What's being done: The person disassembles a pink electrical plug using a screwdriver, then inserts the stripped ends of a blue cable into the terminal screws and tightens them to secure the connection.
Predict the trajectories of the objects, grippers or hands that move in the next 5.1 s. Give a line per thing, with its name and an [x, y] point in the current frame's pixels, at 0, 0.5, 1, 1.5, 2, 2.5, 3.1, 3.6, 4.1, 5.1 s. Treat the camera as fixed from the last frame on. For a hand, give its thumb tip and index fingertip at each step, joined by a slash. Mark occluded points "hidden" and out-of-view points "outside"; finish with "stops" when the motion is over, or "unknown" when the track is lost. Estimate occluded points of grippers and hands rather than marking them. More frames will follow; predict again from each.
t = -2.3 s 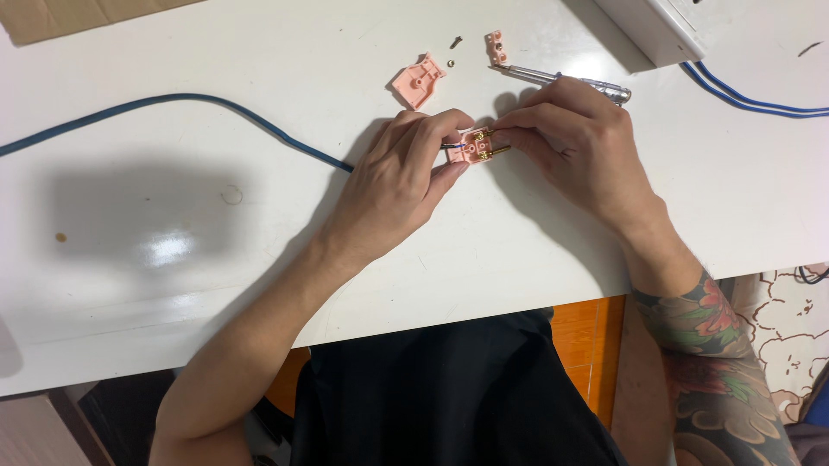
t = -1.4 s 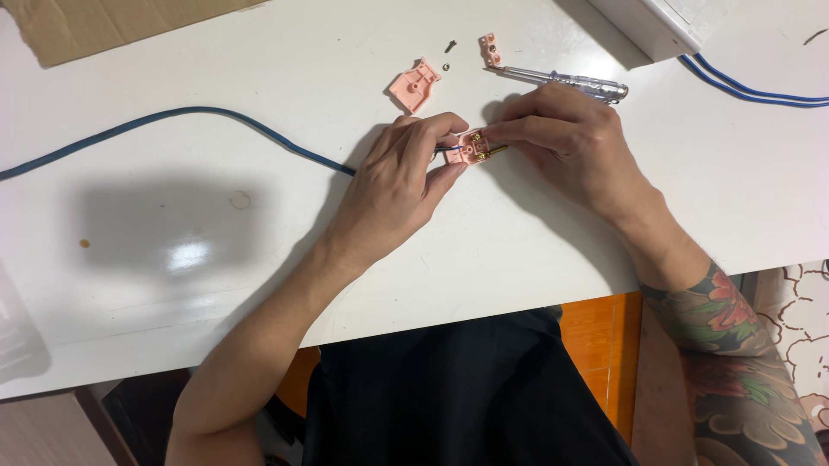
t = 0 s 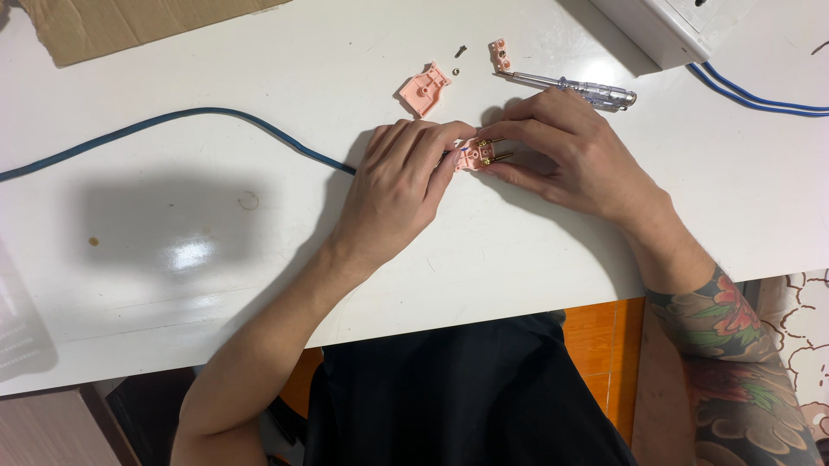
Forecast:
clear-handled tester screwdriver: [570, 87] [570, 87] [570, 87] [558, 92] [578, 94] [568, 124] [528, 150] [523, 147] [523, 149] [450, 168]
blue cable: [192, 111] [183, 110] [179, 110] [170, 116] [160, 117] [168, 114] [165, 116] [167, 115] [168, 114] [159, 119]
left hand: [452, 148]/[465, 138] [459, 151]/[462, 137] [445, 172]/[424, 165] [485, 187]/[450, 144] [469, 159]/[448, 149] [473, 166]/[444, 153] [469, 166]/[442, 155] [465, 161]/[442, 154] [469, 165]/[443, 154] [474, 162]/[446, 149]
right hand: [487, 168]/[487, 133] [486, 168]/[481, 132] [523, 151]/[526, 127] [562, 91]/[575, 69] [600, 102]/[638, 77] [648, 128]/[643, 93] [612, 135]/[617, 80] [593, 144]/[607, 105] [593, 146]/[606, 105] [545, 128]/[549, 122]

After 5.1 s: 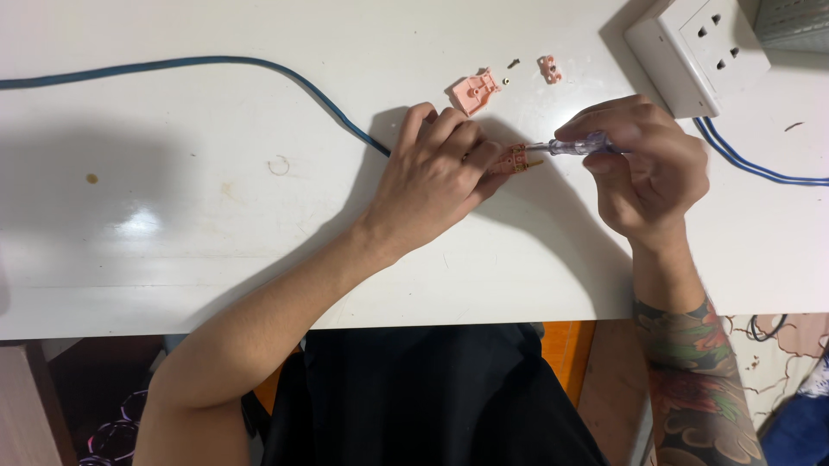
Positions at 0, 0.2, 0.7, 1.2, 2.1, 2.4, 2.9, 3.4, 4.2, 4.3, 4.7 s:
clear-handled tester screwdriver: [578, 146] [575, 150] [578, 151] [574, 155] [577, 158] [572, 161] [572, 161] [571, 159] [635, 158] [619, 118] [593, 119]
right hand: [600, 143]/[613, 136] [575, 172]/[604, 156] [637, 163]/[624, 145] [617, 173]/[608, 149] [597, 172]/[626, 159] [614, 173]/[596, 154] [597, 179]/[596, 155] [600, 166]/[607, 159] [605, 128]/[583, 115] [552, 144]/[552, 123] [543, 148]/[542, 140]

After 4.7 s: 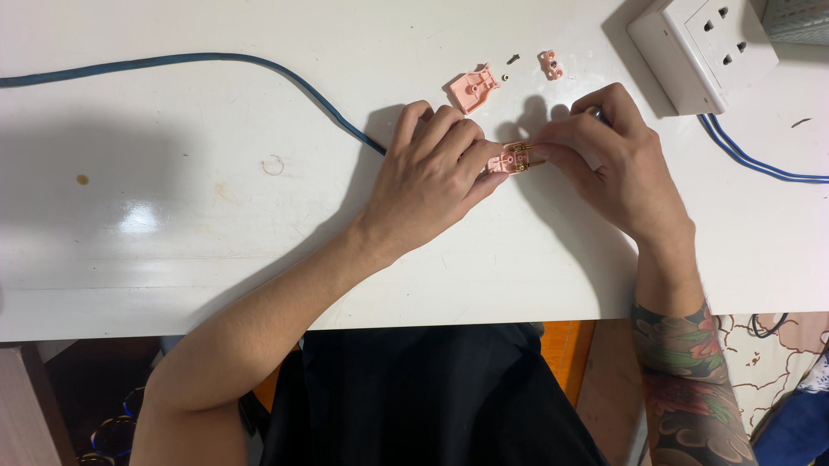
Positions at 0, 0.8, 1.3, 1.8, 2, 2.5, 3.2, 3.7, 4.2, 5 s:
clear-handled tester screwdriver: [596, 116] [608, 143] [597, 151] [595, 158] [592, 162] [588, 162] [584, 158] [590, 149] [589, 151] [584, 156]
right hand: [544, 146]/[543, 138] [658, 153]/[653, 125] [649, 156]/[636, 141] [645, 162]/[634, 148] [639, 167]/[625, 153] [636, 166]/[623, 157] [619, 179]/[606, 144] [646, 157]/[640, 118] [631, 164]/[630, 130] [607, 179]/[608, 153]

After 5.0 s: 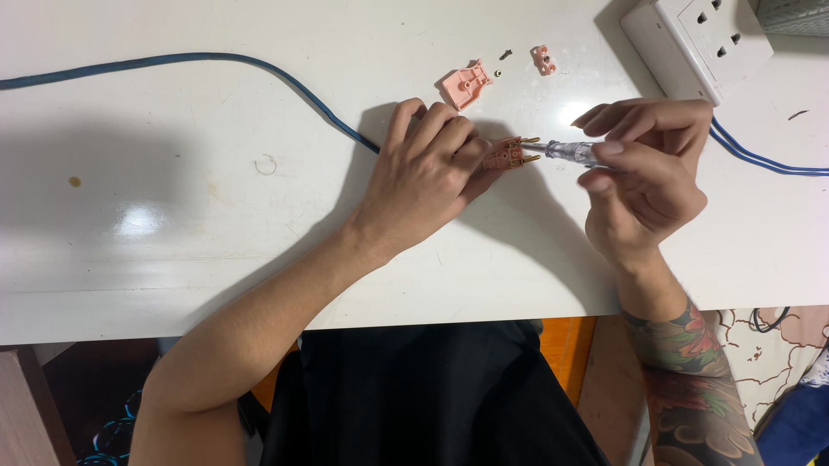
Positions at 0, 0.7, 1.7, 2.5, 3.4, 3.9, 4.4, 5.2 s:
clear-handled tester screwdriver: [574, 151] [614, 111] [574, 120] [603, 147] [604, 145] [601, 145] [594, 162] [586, 158]
blue cable: [199, 56] [211, 56] [224, 55] [221, 56] stops
left hand: [511, 159]/[478, 148] [505, 169]/[491, 142] [494, 146]/[481, 149] [502, 176]/[482, 150] [499, 166]/[483, 155] [500, 166]/[483, 153] [509, 172]/[480, 151] [508, 168]/[477, 153]
right hand: [597, 174]/[598, 148] [551, 136]/[551, 115] [525, 144]/[531, 137] [580, 130]/[557, 113] [631, 151]/[656, 134] [625, 151]/[653, 132] [607, 186]/[666, 114] [612, 171]/[619, 141]

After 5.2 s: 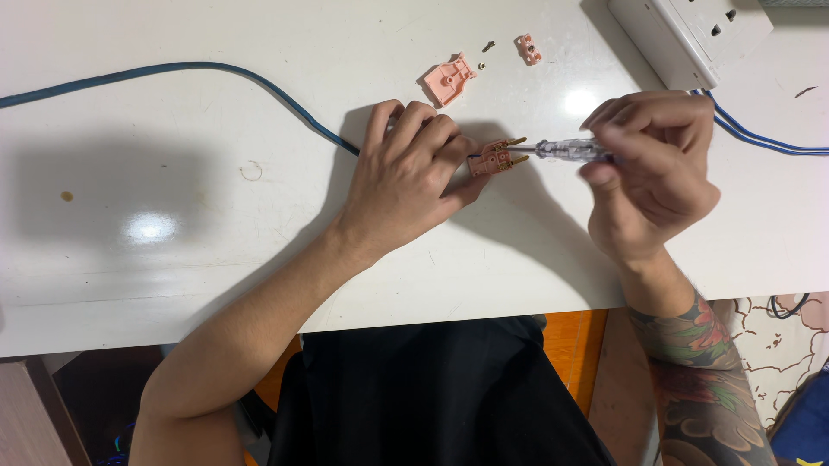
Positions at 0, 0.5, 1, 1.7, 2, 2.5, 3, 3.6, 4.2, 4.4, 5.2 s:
clear-handled tester screwdriver: [567, 150] [559, 160] [577, 121] [602, 103] [579, 113] [599, 120] [642, 150] [650, 159] [661, 155] [665, 155] hidden
left hand: [493, 163]/[461, 149] [499, 163]/[464, 149] [488, 162]/[472, 149] [484, 163]/[467, 152] [496, 177]/[473, 139] [493, 165]/[480, 146] stops
right hand: [595, 162]/[602, 131] [585, 168]/[586, 140] [520, 146]/[517, 134] [551, 117]/[546, 118] [518, 140]/[512, 125] [533, 122]/[516, 130] [544, 128]/[520, 138] [533, 130]/[528, 133] [533, 127]/[530, 134] [535, 126]/[534, 135] [535, 135]/[531, 137]

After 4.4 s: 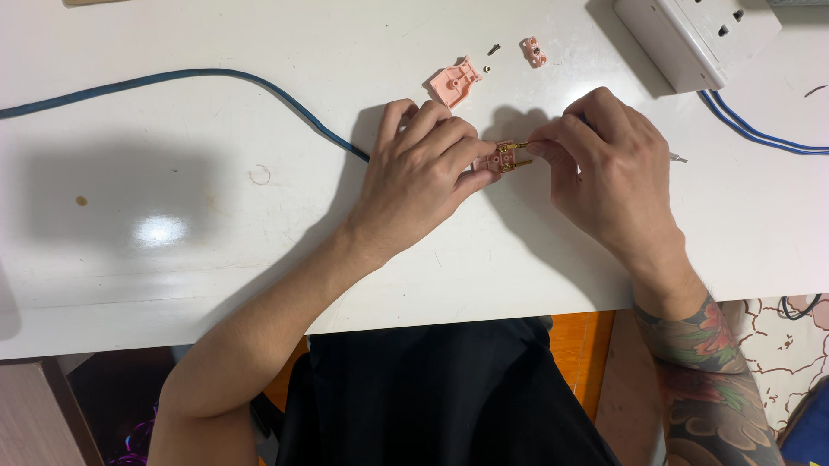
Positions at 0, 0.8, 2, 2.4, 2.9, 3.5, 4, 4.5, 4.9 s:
left hand: [500, 165]/[486, 152] [501, 166]/[487, 150] [500, 185]/[487, 132] [481, 151]/[488, 150] [478, 148]/[485, 153] [485, 153]/[489, 154] [484, 153]/[487, 149] [503, 178]/[486, 138] [493, 159]/[493, 142]
right hand: [543, 127]/[542, 137] [543, 137]/[539, 138] [530, 140]/[530, 135] [526, 140]/[528, 132] [522, 142]/[524, 135] [523, 141]/[522, 136] [522, 143]/[519, 139] [519, 143]/[519, 137] [522, 138]/[519, 131]

